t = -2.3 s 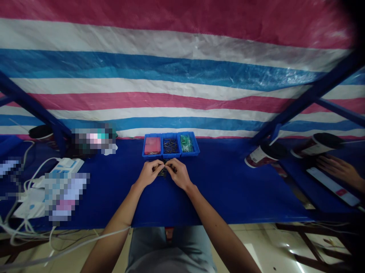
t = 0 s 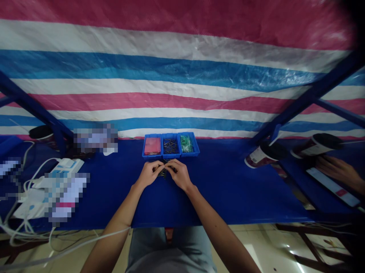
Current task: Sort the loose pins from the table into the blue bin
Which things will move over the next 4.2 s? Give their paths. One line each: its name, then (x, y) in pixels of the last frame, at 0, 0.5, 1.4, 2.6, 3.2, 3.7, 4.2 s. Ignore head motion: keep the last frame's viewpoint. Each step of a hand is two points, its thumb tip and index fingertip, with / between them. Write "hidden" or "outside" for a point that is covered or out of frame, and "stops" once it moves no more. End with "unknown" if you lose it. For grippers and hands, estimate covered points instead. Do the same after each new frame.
small dark metal pin: (164, 165) (166, 165) (167, 165) (171, 174) (165, 162) stops
right hand: (167, 167)/(164, 167) (167, 165)/(166, 168) (169, 165)/(166, 164) (172, 175)/(173, 177) (166, 163)/(164, 164) stops

